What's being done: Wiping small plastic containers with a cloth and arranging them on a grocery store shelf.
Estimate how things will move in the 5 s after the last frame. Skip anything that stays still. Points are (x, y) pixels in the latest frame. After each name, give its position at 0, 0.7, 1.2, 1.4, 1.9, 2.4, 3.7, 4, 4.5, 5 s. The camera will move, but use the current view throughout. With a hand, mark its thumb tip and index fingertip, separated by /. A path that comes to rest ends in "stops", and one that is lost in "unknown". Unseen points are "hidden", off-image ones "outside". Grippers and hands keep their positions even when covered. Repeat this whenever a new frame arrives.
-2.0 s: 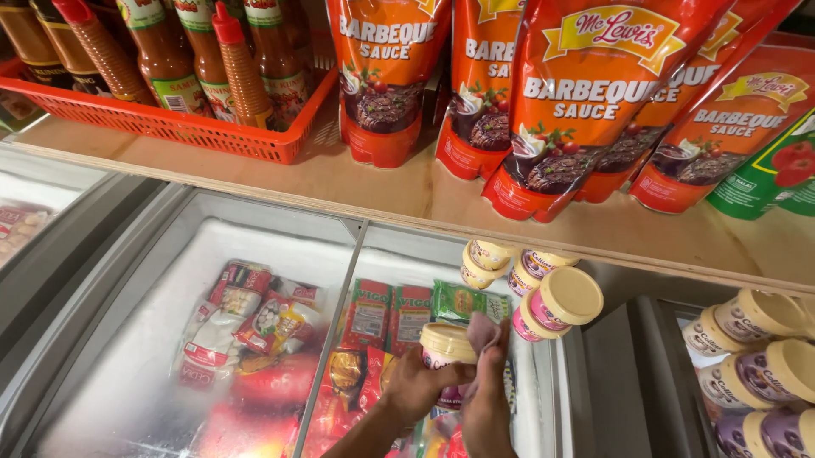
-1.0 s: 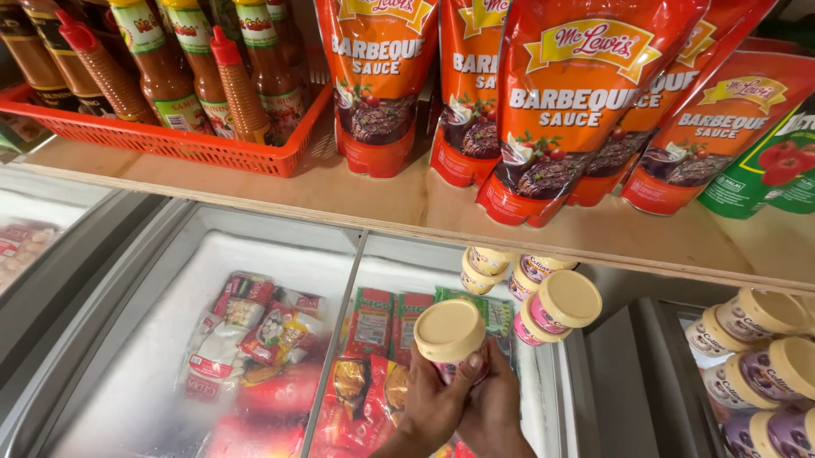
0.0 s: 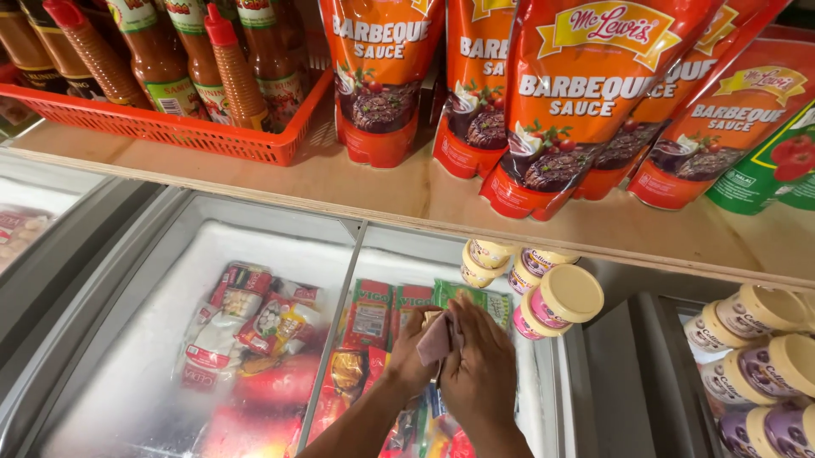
pink Collins tub with cream lid: (439, 343) (450, 333) (471, 349) (472, 334) (462, 289) outside hidden hidden outside outside
small lilac cloth: (437, 338) (468, 370) (470, 395) (476, 381) (478, 346) (533, 138) outside hidden outside outside
left hand: (452, 342)/(452, 313) (428, 303)/(431, 300) (480, 378)/(494, 286) (480, 379)/(475, 280) (472, 337)/(460, 250) outside outside unknown
right hand: (461, 329)/(460, 297) (485, 346)/(472, 323) (455, 383)/(476, 330) (437, 372)/(464, 329) (428, 338)/(480, 299) (475, 136)/(578, 10) outside unknown

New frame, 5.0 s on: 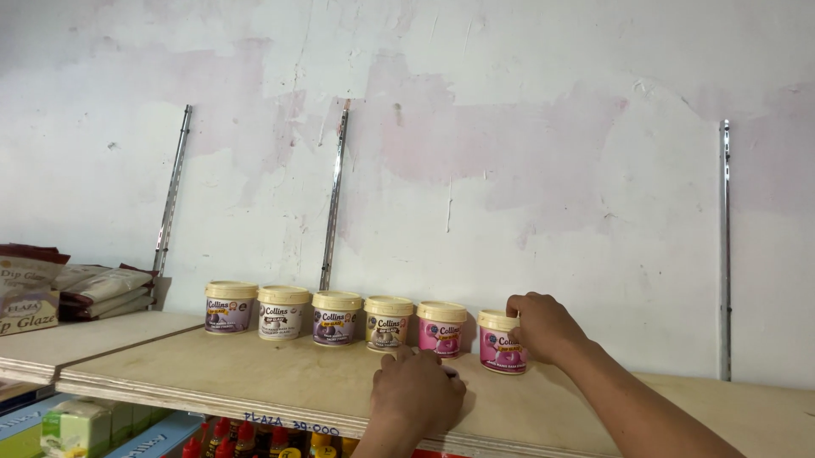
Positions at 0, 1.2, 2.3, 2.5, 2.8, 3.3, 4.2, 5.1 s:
pink Collins tub with cream lid: (503, 341) (497, 335) (492, 343) (492, 343) (492, 343) (492, 343) (495, 336) (520, 345)
small lilac cloth: (450, 371) hidden hidden hidden hidden hidden hidden (508, 355)
left hand: (457, 383)/(428, 372) (454, 379)/(431, 372) (453, 378)/(428, 376) (455, 382)/(428, 379) (458, 387)/(427, 378) (458, 389)/(427, 379) (449, 379)/(430, 372) (517, 363)/(503, 353)
right hand: (514, 337)/(515, 323) (518, 327)/(511, 319) (469, 318)/(464, 297) (462, 323)/(454, 306) (458, 322)/(452, 311) (452, 325)/(449, 313) (508, 341)/(500, 312) (686, 451)/(689, 423)

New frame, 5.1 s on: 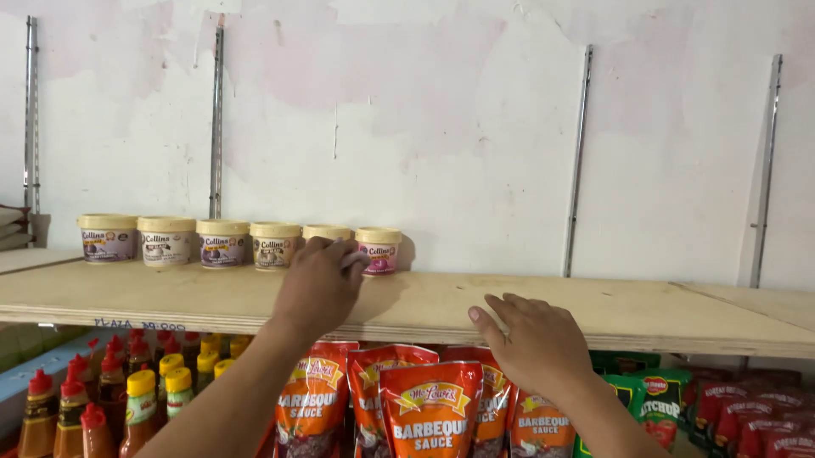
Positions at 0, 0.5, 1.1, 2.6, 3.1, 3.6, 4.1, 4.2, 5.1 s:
small lilac cloth: (353, 258) (414, 301) (413, 299) outside outside outside outside outside outside
left hand: (357, 263)/(351, 258) (413, 302)/(405, 302) (411, 296)/(407, 301) outside outside outside outside outside outside
right hand: (478, 318)/(498, 302) (478, 317)/(487, 315) (478, 320)/(482, 317) outside outside outside outside outside outside

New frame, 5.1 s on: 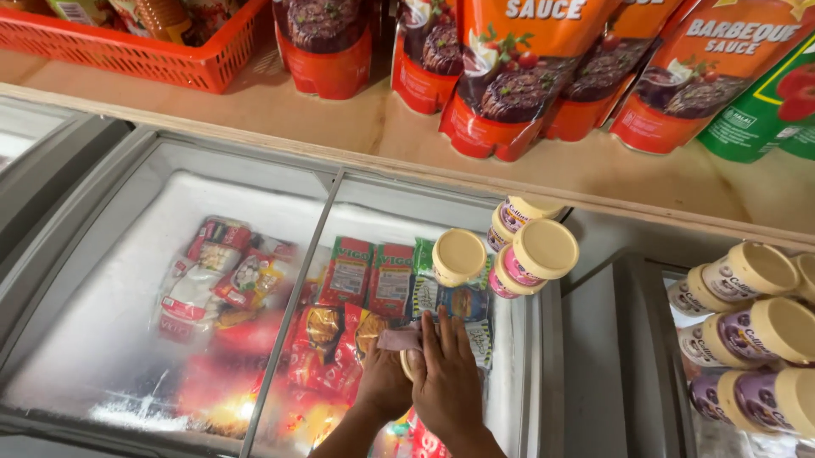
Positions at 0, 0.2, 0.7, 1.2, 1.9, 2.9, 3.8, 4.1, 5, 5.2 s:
small lilac cloth: (400, 340) (407, 340) (470, 320) (448, 299) (471, 297) hidden hidden hidden (449, 329) (467, 323)
yellow Collins tub with cream lid: (410, 361) (413, 362) (451, 339) (437, 323) (449, 323) (443, 324) (443, 324) (454, 324) (448, 339) (470, 357)
left hand: (427, 363)/(429, 331) (429, 362)/(429, 339) (457, 370)/(438, 308) (442, 337)/(427, 301) (457, 351)/(435, 298) (455, 343)/(438, 300) (461, 345)/(435, 298) (459, 344)/(436, 297) (475, 371)/(467, 312) (478, 388)/(473, 324)
right hand: (414, 352)/(430, 314) (419, 352)/(432, 315) (471, 328)/(492, 318) (449, 307)/(451, 297) (478, 301)/(490, 303) (453, 301)/(454, 298) (461, 310)/(458, 298) (460, 346)/(454, 338) (450, 294)/(442, 295) (464, 279)/(465, 300)

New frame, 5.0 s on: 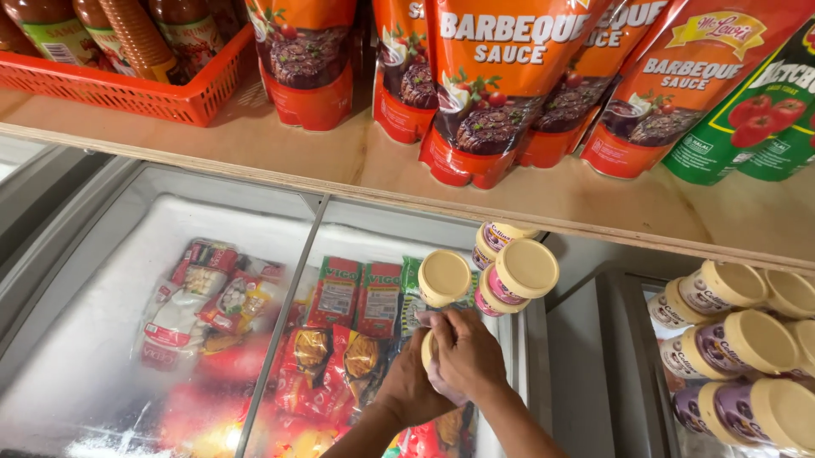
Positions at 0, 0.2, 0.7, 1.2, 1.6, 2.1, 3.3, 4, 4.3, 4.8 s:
small lilac cloth: (436, 350) (454, 342) (447, 344) (471, 316) hidden hidden (496, 346) (520, 367) (530, 375) (640, 289)
yellow Collins tub with cream lid: (437, 358) (459, 378) (457, 360) (454, 342) (455, 324) (466, 327) (467, 327) (502, 375) (515, 351) (618, 218)
left hand: (463, 390)/(454, 331) (465, 409)/(459, 344) (472, 404)/(472, 347) (483, 368)/(455, 318) (483, 332)/(472, 306) (482, 320)/(426, 289) (488, 308)/(450, 292) (494, 329)/(516, 323) (488, 280)/(518, 286) (630, 113)/(605, 117)
right hand: (436, 315)/(428, 316) (450, 299)/(451, 320) (429, 336)/(433, 303) (470, 317)/(463, 303) (514, 304)/(491, 283) (510, 306)/(482, 298) (528, 343)/(508, 315) (518, 337)/(494, 328) (536, 333)/(521, 320) (557, 277)/(603, 183)

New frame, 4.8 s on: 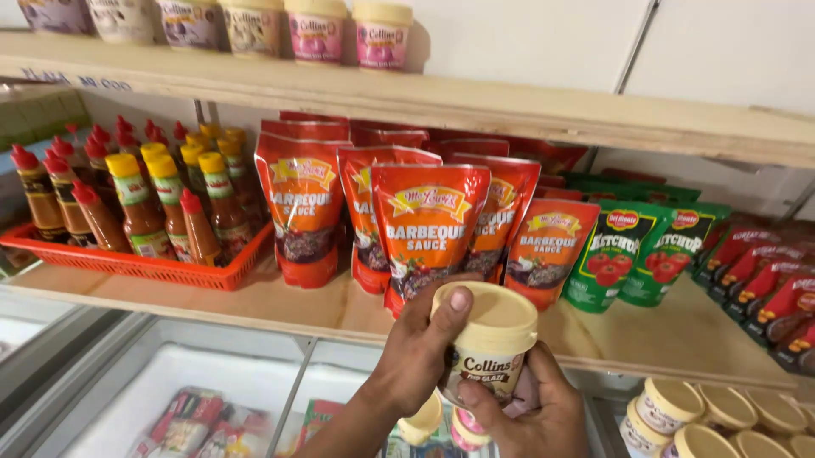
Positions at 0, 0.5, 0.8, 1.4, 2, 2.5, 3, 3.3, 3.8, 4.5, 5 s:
small lilac cloth: (521, 394) (573, 145) (552, 80) outside hidden hidden hidden hidden hidden hidden hidden
yellow Collins tub with cream lid: (484, 346) (503, 78) (491, 19) (480, 34) (463, 29) (443, 37) (438, 32) stops
left hand: (463, 293)/(477, 285) (513, 89)/(461, 15) (504, 40)/outside outside (375, 73)/(366, 69) (381, 76)/(362, 71) (380, 68)/(359, 65) stops
right hand: (466, 389)/(490, 323) (501, 140)/(513, 101) (493, 73)/(510, 47) outside (488, 39)/(498, 19) (471, 38)/(472, 23) (464, 42)/(465, 20) (451, 39)/(456, 19) stops

